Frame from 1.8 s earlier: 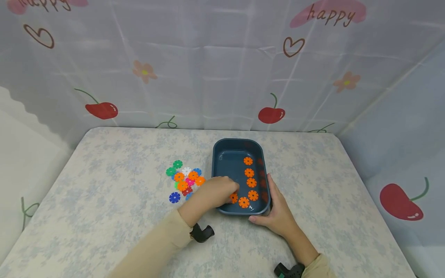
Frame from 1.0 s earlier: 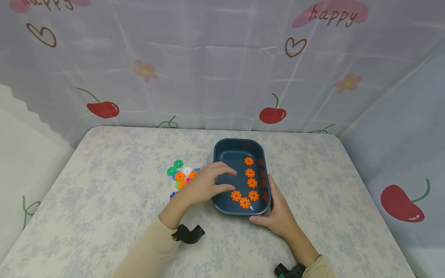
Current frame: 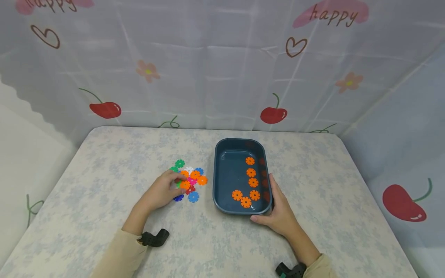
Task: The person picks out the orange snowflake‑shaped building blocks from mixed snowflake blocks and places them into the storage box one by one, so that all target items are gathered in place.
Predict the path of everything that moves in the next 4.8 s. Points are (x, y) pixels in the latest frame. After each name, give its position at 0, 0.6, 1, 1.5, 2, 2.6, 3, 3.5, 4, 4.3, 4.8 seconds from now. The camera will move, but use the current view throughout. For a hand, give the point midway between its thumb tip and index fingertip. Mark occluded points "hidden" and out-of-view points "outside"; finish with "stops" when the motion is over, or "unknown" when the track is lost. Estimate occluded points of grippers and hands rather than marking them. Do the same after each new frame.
orange snowflake block: (185, 185) (198, 177) (233, 177) (249, 179) (247, 184) stops
orange snowflake block: (184, 175) (184, 175) (184, 175) (184, 175) (184, 175) (184, 175) (184, 175) (184, 175) (185, 174) (189, 169) (216, 160)
left hand: (189, 186) (202, 180) (236, 178) (252, 179) (252, 184) (252, 179) (224, 166) (187, 173) (188, 174) (192, 170) (218, 162)

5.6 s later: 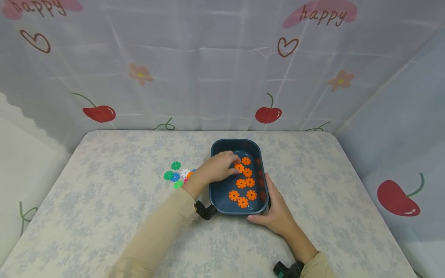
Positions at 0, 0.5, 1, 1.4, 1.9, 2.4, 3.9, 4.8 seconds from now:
orange snowflake block: (190, 175) (190, 175) (190, 175) (190, 175) (192, 177) (192, 176) (223, 154) (238, 157)
left hand: (242, 168) (238, 174) (217, 148) (193, 168) (195, 177) (196, 178) (228, 154) (243, 158)

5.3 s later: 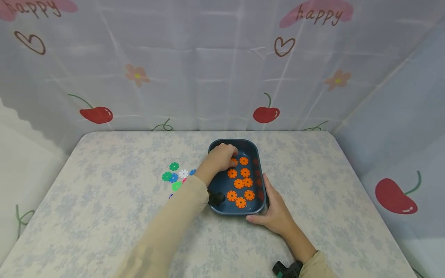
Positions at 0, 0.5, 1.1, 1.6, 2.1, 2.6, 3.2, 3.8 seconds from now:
orange snowflake block: (197, 183) (197, 183) (197, 183) (198, 182) (199, 182) (199, 181) (193, 171) (220, 173)
left hand: (240, 160) (217, 146) (199, 184) (201, 183) (202, 184) (202, 183) (199, 172) (225, 175)

